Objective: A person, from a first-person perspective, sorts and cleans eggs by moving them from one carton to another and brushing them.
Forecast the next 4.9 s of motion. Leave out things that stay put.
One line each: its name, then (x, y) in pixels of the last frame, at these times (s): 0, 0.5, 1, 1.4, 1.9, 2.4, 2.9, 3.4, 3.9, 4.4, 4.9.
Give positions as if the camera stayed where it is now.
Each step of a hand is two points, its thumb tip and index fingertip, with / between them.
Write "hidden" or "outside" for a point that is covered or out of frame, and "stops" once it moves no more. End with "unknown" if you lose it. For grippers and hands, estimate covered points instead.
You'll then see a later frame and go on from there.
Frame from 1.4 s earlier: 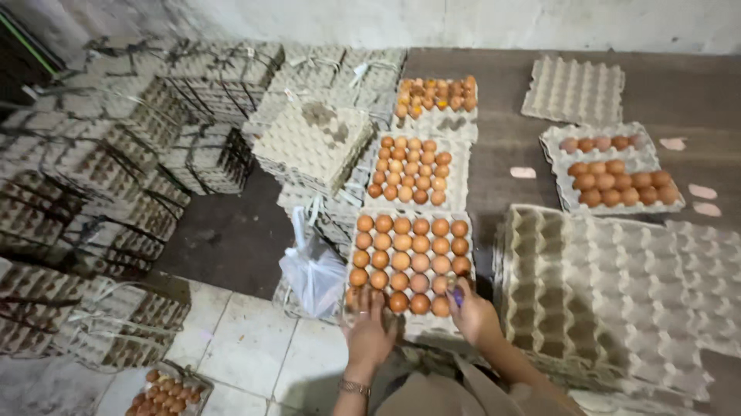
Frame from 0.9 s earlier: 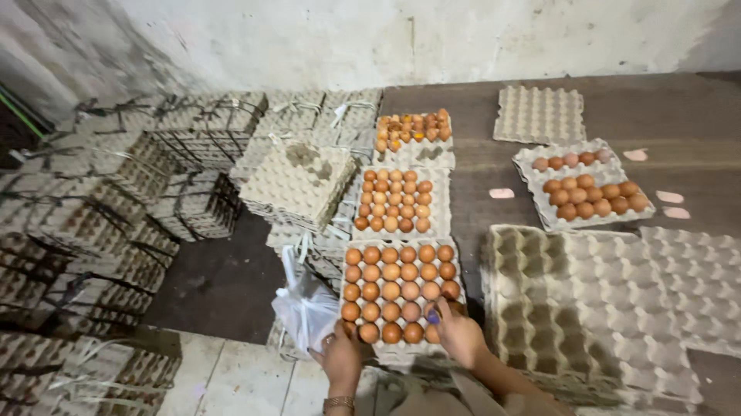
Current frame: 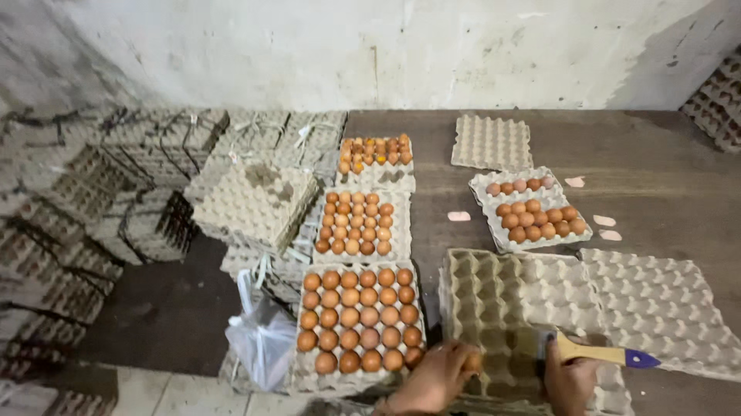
brown egg: (325, 363) (325, 363) (325, 363) (324, 363) (323, 363) (322, 362) (476, 340) (465, 338) stops
brown egg: (348, 362) (348, 362) (348, 362) (348, 362) (348, 362) (348, 362) (348, 362) (349, 362) (350, 361) (414, 325) (465, 312)
left hand: (473, 377)/(471, 365) (470, 388)/(471, 357) (462, 377)/(478, 348) (347, 358)/(333, 337) (336, 376)/(321, 364) (330, 374)/(318, 359) (474, 360)/(482, 338) (375, 355)/(370, 348) (358, 375)/(344, 366) (397, 331)/(405, 313) (472, 330)/(470, 318)

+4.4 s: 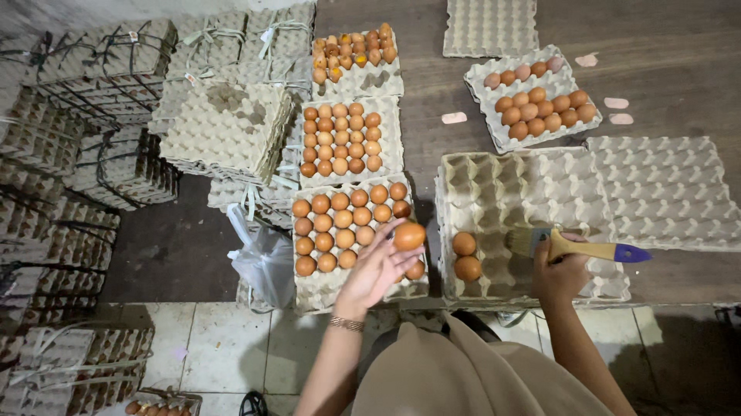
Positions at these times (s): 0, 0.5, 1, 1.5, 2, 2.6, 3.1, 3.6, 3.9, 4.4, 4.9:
brown egg: (409, 236) (463, 215) stops
brown egg: (369, 274) (369, 274) (372, 275) (370, 275) (410, 219) (464, 195) stops
brown egg: (391, 271) (391, 271) (391, 271) (391, 271) hidden hidden (394, 269) (389, 263) (421, 192) (459, 171) (452, 174)
left hand: (392, 243)/(399, 224) (470, 232)/(468, 220) (383, 291)/(373, 264) (362, 291)/(368, 267) (421, 232)/(410, 214) (453, 216)/(468, 191) (400, 288)/(403, 267) (392, 270)/(391, 255) (426, 202)/(417, 185) (454, 202)/(453, 191) (414, 288)/(417, 266)

